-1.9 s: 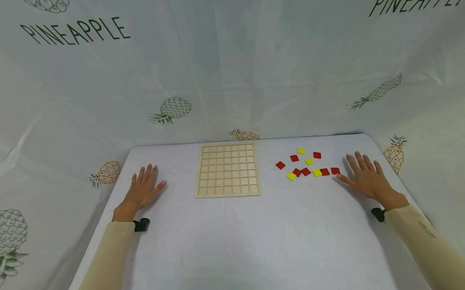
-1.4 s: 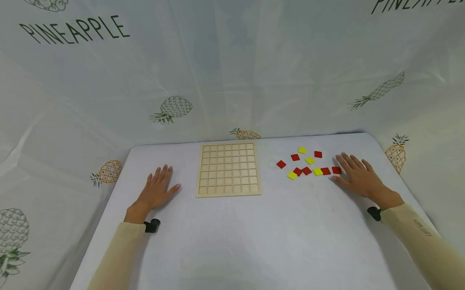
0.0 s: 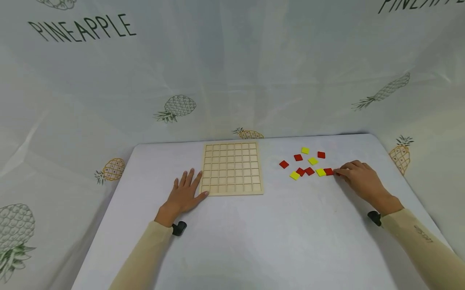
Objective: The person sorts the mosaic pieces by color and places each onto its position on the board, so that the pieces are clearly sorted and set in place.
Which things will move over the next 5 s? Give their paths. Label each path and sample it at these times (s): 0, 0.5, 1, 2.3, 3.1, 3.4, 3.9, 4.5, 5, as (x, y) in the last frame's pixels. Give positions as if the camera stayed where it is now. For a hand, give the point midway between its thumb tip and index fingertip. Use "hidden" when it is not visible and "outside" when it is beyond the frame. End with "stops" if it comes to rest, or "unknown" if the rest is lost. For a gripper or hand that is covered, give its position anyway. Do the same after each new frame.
red square mosaic tile: (337, 172) (325, 168) (291, 166) (233, 173) (216, 171) (213, 169) (208, 169) stops
right hand: (344, 177) (331, 170) (296, 169) (233, 175) (214, 173) (212, 171) (207, 171) (205, 168) (211, 171)

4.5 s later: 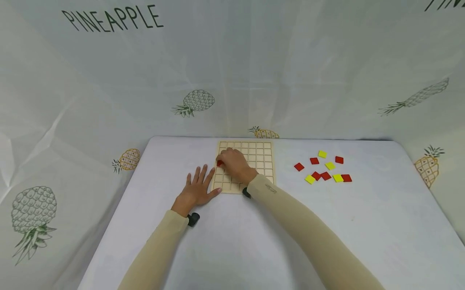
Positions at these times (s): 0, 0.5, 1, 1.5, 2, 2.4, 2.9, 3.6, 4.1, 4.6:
red square mosaic tile: (299, 167) (299, 167) (299, 167) (299, 167) (299, 167) (299, 167) (300, 167) (294, 169) (270, 166) (253, 167)
right hand: (219, 165) (225, 168) (243, 168) (281, 165) (306, 167) (314, 170) (303, 169) (296, 171) (272, 167) (254, 168)

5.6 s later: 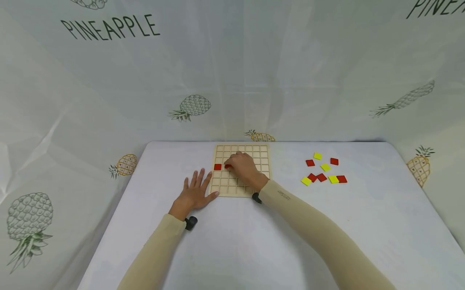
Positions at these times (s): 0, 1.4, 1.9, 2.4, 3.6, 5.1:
right hand: (226, 169) (231, 174) (253, 179) (273, 182) (323, 181) (316, 180)

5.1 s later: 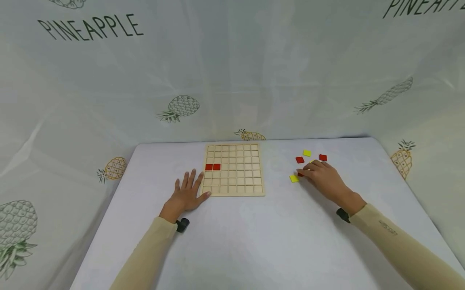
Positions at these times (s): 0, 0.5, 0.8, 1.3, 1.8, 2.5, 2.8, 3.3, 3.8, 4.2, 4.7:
red square mosaic tile: (300, 174) (276, 170) (259, 168) (240, 167) (229, 166) (223, 166) stops
right hand: (305, 177) (281, 171) (262, 170) (241, 168) (230, 167) (224, 166) (225, 168) (233, 170) (260, 171) (287, 175) (313, 178)

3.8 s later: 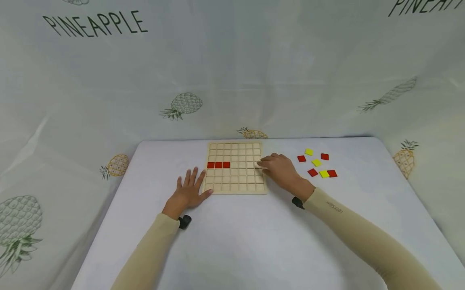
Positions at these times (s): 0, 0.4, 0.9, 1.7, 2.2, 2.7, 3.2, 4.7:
red square mosaic tile: (312, 172) (312, 172) (312, 172) (311, 176) (303, 172) (278, 169) (257, 167) (234, 164)
right hand: (263, 169) (289, 174) (315, 177) (316, 178) (308, 174) (281, 171) (257, 169) (234, 167)

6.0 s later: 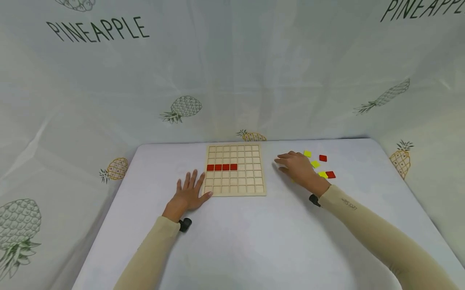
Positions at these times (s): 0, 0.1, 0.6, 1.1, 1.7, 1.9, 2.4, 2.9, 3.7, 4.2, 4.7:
red square mosaic tile: hidden hidden (300, 162) (298, 162) (296, 163) (290, 161) (269, 160) (255, 162) (241, 164) stops
right hand: (280, 166) (286, 166) (300, 163) (302, 163) (301, 164) (294, 162) (271, 162) (257, 163) (243, 168) stops

